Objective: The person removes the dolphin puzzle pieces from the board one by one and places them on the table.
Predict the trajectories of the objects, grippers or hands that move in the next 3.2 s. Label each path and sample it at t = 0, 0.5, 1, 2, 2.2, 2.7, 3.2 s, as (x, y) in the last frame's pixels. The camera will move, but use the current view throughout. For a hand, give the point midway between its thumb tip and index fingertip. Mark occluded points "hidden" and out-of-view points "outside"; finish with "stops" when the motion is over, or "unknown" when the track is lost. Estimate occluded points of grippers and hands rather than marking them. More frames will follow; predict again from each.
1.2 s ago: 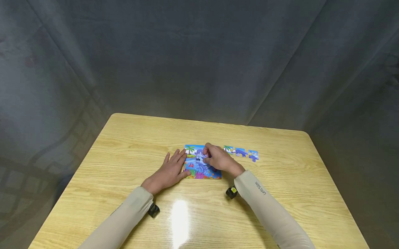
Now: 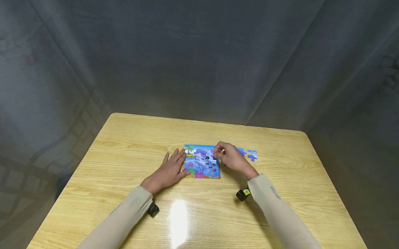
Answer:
dolphin belly puzzle piece: (211, 158) (223, 160) (234, 162) (242, 164) (242, 165) (241, 164) hidden
right hand: (216, 155) (229, 157) (241, 158) (249, 162) stops

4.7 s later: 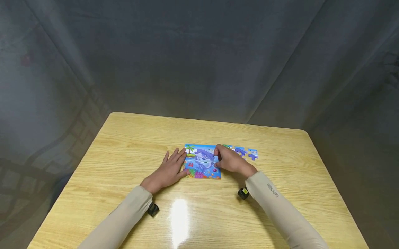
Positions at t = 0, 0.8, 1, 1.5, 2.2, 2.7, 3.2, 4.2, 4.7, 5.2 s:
blue and purple edge puzzle piece: (213, 160) (211, 159) (214, 158) (223, 158) (244, 157) (252, 160) (255, 164) (253, 164) (253, 164) hidden
right hand: (217, 163) (216, 165) (218, 162) (230, 160) (250, 157) (258, 160) (263, 163) (260, 164) (260, 162) (244, 158)

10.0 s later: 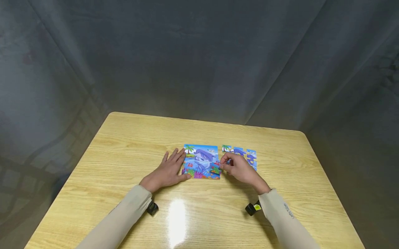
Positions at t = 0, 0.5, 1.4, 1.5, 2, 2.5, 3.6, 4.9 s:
green seaweed corner puzzle piece: (216, 168) (228, 171) (231, 175) (231, 175) (229, 173) (229, 173) (229, 173) hidden
right hand: (223, 167) (236, 171) (239, 174) (238, 174) (236, 172) (235, 172) (235, 172) (206, 172)

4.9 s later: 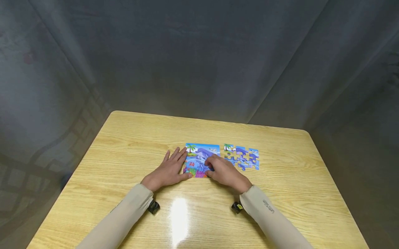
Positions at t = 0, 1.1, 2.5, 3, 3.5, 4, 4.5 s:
pink coral puzzle piece: (202, 173) (201, 172) (221, 174) (228, 175) (235, 176) (240, 177) (246, 177)
right hand: (207, 171) (206, 170) (228, 173) (235, 174) (242, 175) (248, 175) (254, 176)

